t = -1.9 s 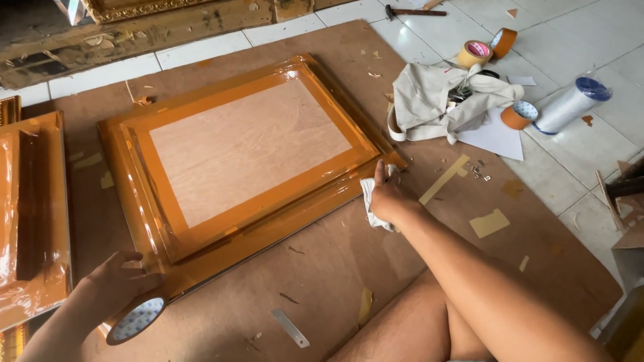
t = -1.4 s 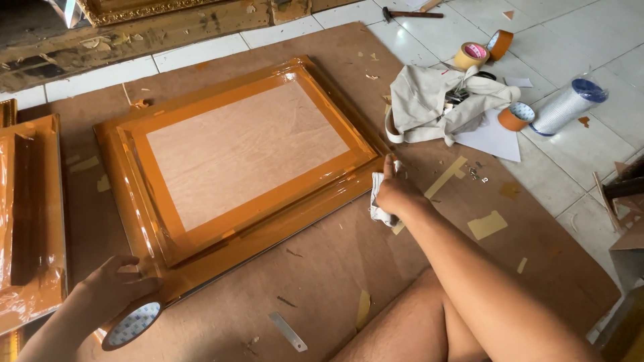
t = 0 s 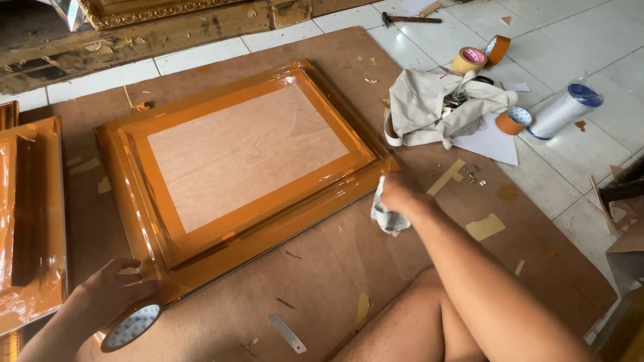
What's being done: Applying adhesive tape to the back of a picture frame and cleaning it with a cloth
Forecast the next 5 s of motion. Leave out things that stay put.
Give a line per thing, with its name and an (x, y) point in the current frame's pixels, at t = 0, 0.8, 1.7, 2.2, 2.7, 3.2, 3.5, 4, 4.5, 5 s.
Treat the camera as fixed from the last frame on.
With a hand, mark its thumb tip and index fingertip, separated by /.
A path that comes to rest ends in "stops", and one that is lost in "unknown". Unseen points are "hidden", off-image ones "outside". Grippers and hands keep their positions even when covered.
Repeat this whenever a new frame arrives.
brown packing tape roll: (130, 326) (140, 321) (201, 311) (137, 308) (161, 324) (167, 323) (165, 324) (162, 328) (165, 325) (172, 329)
small white cloth rag: (386, 212) (353, 197) (342, 200) stops
picture frame with taped plywood back: (248, 162) (248, 162) (264, 150) stops
left hand: (119, 315)/(156, 292) (176, 287)/(152, 266) (217, 285)/(206, 310) (141, 288)/(136, 314) (175, 302)/(165, 298) (186, 300)/(172, 298) (184, 300)/(170, 300) (180, 301)/(166, 303) (184, 298)/(173, 298) (202, 297)/(186, 264)
right hand: (389, 196)/(392, 192) (345, 225)/(355, 178) (343, 218)/(339, 178) (342, 221)/(339, 178) (342, 221)/(337, 177) (346, 216)/(338, 177) (346, 216)/(338, 177) (348, 213)/(338, 178) (348, 212)/(337, 177) (344, 217)/(332, 181)

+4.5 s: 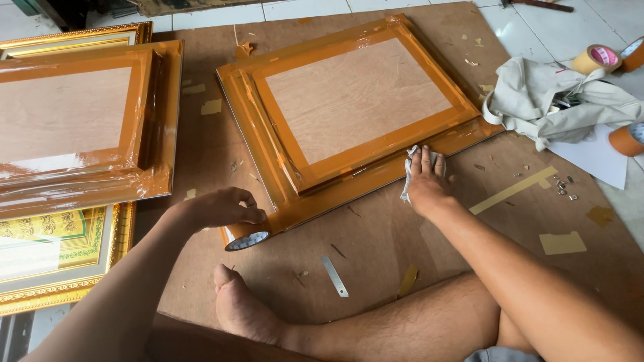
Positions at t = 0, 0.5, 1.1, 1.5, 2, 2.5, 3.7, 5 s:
small white cloth rag: (414, 172) (413, 174) (287, 235) (426, 180) (368, 194) (318, 219) (428, 178) (359, 210)
left hand: (267, 217)/(254, 216) (284, 219)/(271, 190) (280, 217)/(271, 193) (275, 217)/(272, 194) (272, 211)/(273, 197) (269, 215)/(262, 192) (267, 217)/(262, 193) (250, 214)/(257, 203)
right hand: (419, 188)/(417, 152) (414, 192)/(412, 154) (295, 246)/(280, 231) (435, 192)/(428, 157) (379, 205)/(366, 185) (338, 217)/(322, 206) (425, 178)/(436, 155) (325, 226)/(309, 203)

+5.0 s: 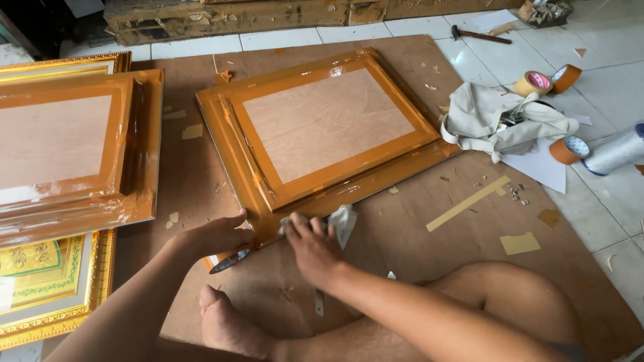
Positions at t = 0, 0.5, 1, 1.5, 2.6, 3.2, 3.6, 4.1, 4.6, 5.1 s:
small white cloth rag: (339, 224) (433, 197) (415, 206) (353, 225) (352, 241) (350, 240) (361, 238) (410, 237) (439, 224) (422, 225)
left hand: (234, 236)/(241, 225) (239, 241)/(246, 237) (247, 230)/(244, 215) (254, 231)/(249, 214) (254, 235)/(254, 218) (247, 234)/(248, 220) (241, 238)/(248, 223) (252, 237)/(247, 213) stops
right hand: (308, 242)/(291, 221) (434, 178)/(426, 158) (376, 212)/(370, 184) (308, 246)/(286, 220) (283, 255)/(255, 241) (289, 262)/(255, 243) (319, 254)/(284, 233) (381, 195)/(380, 174) (446, 174)/(447, 146) (398, 195)/(398, 166)

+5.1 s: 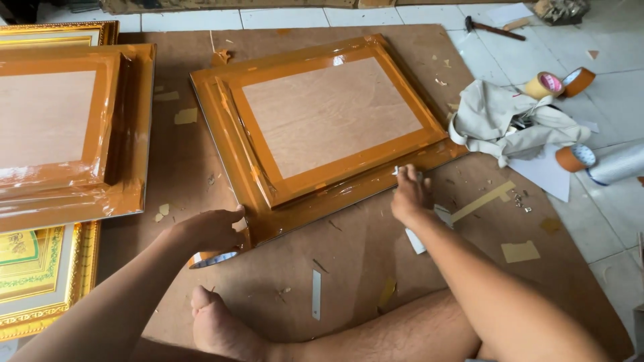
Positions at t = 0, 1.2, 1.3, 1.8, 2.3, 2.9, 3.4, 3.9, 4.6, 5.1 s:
small white cloth rag: (423, 231) (373, 227) (400, 228) (391, 245) (375, 228) stops
silver cutter blade: (316, 295) (316, 295) (316, 295) (316, 295) (316, 295) (319, 299) (299, 252) (263, 219) (259, 225) (266, 247)
left hand: (242, 236)/(242, 211) (243, 227)/(243, 208) (244, 228)/(244, 208) (248, 231)/(243, 208) (242, 240)/(237, 216) (245, 237)/(234, 206) (233, 237)/(225, 221) (232, 236)/(227, 218) (222, 237)/(231, 244) (233, 244)/(239, 215)
right hand: (401, 199)/(403, 168) (376, 216)/(370, 183) (364, 219)/(361, 187) (307, 250)/(297, 216) (397, 232)/(389, 195) (325, 299)/(305, 292) (285, 271)/(283, 257) (256, 231)/(260, 219) (244, 235)/(240, 228) (252, 261)/(247, 249)

